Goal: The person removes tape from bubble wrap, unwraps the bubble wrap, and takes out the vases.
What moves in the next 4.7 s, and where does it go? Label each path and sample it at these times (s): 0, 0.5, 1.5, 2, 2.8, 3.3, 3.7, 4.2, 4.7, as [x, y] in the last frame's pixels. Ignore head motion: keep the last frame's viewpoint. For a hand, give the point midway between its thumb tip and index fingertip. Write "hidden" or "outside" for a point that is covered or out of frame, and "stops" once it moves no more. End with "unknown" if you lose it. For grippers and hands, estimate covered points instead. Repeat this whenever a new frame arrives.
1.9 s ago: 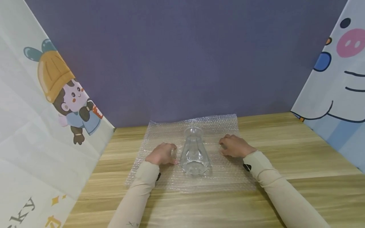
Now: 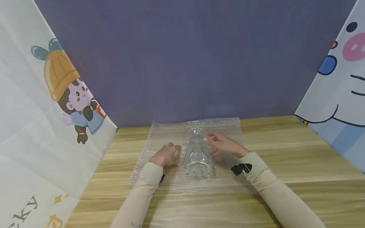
clear glass vase: [198, 154] [198, 154] [198, 154] [199, 153] [199, 153] [199, 153] [199, 153] [200, 149] [201, 145]
right hand: [208, 138] [204, 142] [201, 146] [200, 148] [201, 150] [202, 149] [203, 148] [204, 147] [205, 144]

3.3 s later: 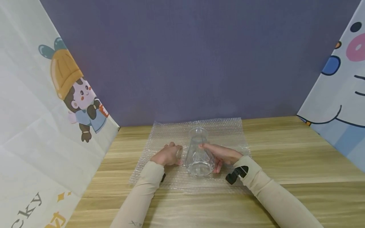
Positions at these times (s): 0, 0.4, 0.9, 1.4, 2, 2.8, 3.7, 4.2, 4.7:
clear glass vase: [200, 153] [200, 153] [201, 149] [202, 144] [203, 141] [204, 137] [204, 136] [205, 134] [206, 133]
right hand: [203, 149] [203, 147] [204, 147] [206, 144] [206, 144] [207, 137] stops

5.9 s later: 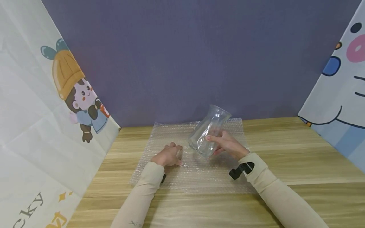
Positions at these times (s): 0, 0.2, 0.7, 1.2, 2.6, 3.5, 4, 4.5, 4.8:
clear glass vase: [209, 131] [210, 131] [212, 129] [213, 129] [219, 122] [227, 118] [230, 117] stops
right hand: [210, 135] [210, 135] [213, 131] [214, 130] [220, 125] [227, 121] [230, 119] stops

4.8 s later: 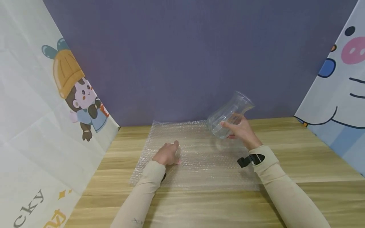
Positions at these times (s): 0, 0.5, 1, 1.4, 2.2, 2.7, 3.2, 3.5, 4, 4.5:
clear glass vase: [229, 117] [233, 115] [239, 113] [244, 112] [250, 111] [253, 111] [256, 111] [256, 111] [258, 111] [260, 111]
right hand: [229, 118] [231, 118] [238, 114] [243, 113] [249, 113] [253, 113] [253, 113] [251, 115] [253, 115] [259, 112]

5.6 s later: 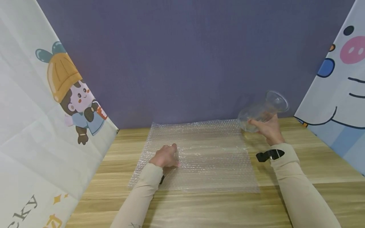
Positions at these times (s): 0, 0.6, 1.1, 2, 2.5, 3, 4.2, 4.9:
clear glass vase: [262, 113] [262, 114] [262, 116] [262, 119] stops
right hand: [260, 113] [256, 116] [258, 119] [261, 121] [260, 125] [260, 125] [264, 124] [264, 124]

